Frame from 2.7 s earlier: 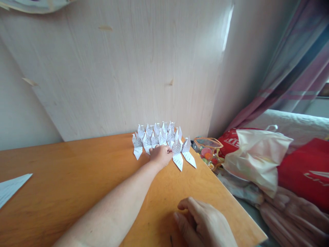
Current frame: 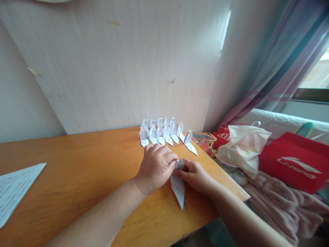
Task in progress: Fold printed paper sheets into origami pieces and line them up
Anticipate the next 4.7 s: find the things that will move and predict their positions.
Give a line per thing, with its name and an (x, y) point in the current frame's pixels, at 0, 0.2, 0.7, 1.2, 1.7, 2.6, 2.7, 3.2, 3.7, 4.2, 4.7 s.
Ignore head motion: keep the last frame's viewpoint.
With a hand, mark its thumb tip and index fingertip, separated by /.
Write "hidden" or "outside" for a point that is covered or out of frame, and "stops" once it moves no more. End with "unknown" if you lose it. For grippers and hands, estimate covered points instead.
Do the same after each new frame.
right hand: (174, 172)/(175, 172) (174, 170)/(176, 173) (177, 166)/(178, 168) (178, 165)/(178, 168) (178, 164)/(178, 164) (179, 162)/(178, 166) (179, 163)/(178, 166) (178, 163)/(178, 165) stops

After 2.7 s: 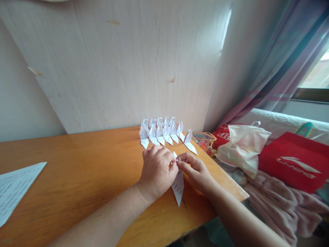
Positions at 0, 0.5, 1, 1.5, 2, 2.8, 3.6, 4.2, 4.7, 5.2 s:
printed paper origami crane: (178, 183) (178, 182) (177, 181) (179, 181) (179, 181) (179, 182) (178, 180) (177, 178) (175, 173) (172, 167)
left hand: (173, 162)/(174, 165) (174, 163)/(174, 165) (173, 162)/(175, 162) (177, 162)/(177, 161) (176, 161)/(176, 163) (178, 168)/(177, 168) (176, 165)/(174, 169) (171, 163)/(171, 167) (171, 161)/(169, 165) (167, 158)/(167, 160)

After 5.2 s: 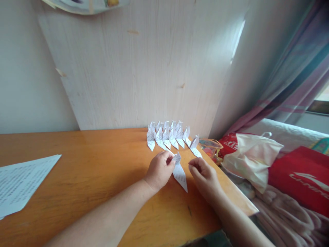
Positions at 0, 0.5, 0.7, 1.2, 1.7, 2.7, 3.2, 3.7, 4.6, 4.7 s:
printed paper origami crane: (178, 171) (183, 152) (185, 151) (188, 148) (187, 149) (187, 149) (187, 149) (187, 149) (189, 151) (189, 151)
left hand: (174, 161)/(173, 163) (178, 148)/(178, 149) (180, 146)/(181, 146) (184, 143)/(184, 144) (181, 147)/(182, 145) (182, 148)/(182, 147) (181, 148)/(182, 145) (177, 143)/(179, 142) (184, 146)/(184, 144) (184, 146)/(185, 145)
right hand: (190, 166)/(190, 168) (200, 163)/(198, 165) (201, 163)/(200, 165) (201, 164)/(199, 167) (201, 165)/(198, 168) (200, 165)/(197, 168) (199, 165)/(197, 168) (197, 167)/(196, 170) (195, 146)/(196, 149) (195, 138)/(196, 141)

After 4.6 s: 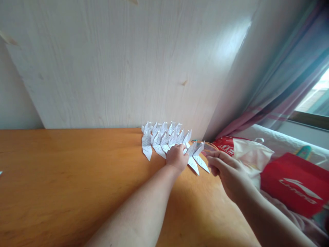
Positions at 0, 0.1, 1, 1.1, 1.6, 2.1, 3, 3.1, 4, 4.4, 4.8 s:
printed paper origami crane: (192, 158) (192, 159) (191, 141) (189, 138) (195, 143) (195, 164) (195, 168) (194, 168) stops
left hand: (186, 153)/(186, 151) (187, 154)/(187, 152) (201, 145)/(196, 151) (205, 146)/(198, 152) (199, 142)/(200, 144) (207, 147)/(207, 147) (208, 145)/(208, 146) (208, 145)/(207, 146) (209, 144)/(206, 147) (207, 145)/(207, 148) (206, 146)/(207, 150)
right hand: (208, 158)/(208, 161) (208, 148)/(208, 151) (205, 143)/(206, 145) (206, 143)/(208, 146) (211, 145)/(213, 151) (205, 150)/(208, 156) (204, 153)/(206, 157) (204, 153)/(205, 156) (211, 147)/(212, 152) stops

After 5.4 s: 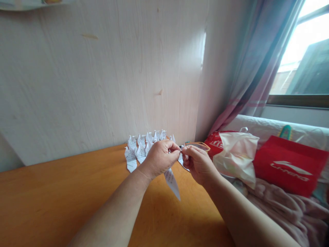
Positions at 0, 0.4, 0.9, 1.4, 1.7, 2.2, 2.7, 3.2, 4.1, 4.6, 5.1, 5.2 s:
printed paper origami crane: (170, 176) (170, 177) (176, 169) (176, 172) (176, 171) (173, 172) (168, 171) (167, 172) (171, 177) (155, 194) outside outside
left hand: (179, 153)/(180, 155) (179, 152)/(180, 155) (179, 147)/(179, 149) (179, 148)/(179, 151) (179, 148)/(178, 151) (173, 151)/(176, 151) (167, 157)/(173, 158) (165, 158)/(171, 158) (172, 155)/(173, 153) (158, 161)/(155, 163) (108, 216)/(110, 218) (100, 214)/(104, 215)
right hand: (183, 151)/(186, 155) (183, 151)/(187, 156) (184, 151)/(185, 154) (181, 155)/(178, 146) (183, 156)/(176, 149) (186, 151)/(182, 146) (183, 157)/(178, 156) (180, 167)/(179, 171) (174, 159)/(178, 166) (162, 162)/(161, 159) (107, 193)/(122, 193) (111, 187)/(122, 196)

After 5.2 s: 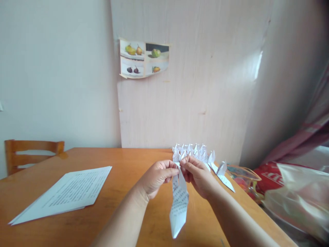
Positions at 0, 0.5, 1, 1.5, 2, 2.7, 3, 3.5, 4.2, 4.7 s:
printed paper origami crane: (179, 197) (180, 197) (177, 204) (177, 204) (177, 204) (175, 204) (175, 201) stops
left hand: (179, 171)/(178, 174) (173, 171)/(173, 173) (176, 173)/(175, 176) (176, 173)/(176, 178) (176, 175)/(175, 179) (176, 172)/(175, 178) (174, 169)/(173, 174) stops
right hand: (183, 162)/(185, 170) (176, 174)/(177, 179) (180, 173)/(181, 180) (180, 175)/(180, 180) (179, 176)/(180, 181) (180, 174)/(180, 182) (174, 178)/(175, 183) (176, 175)/(177, 184) stops

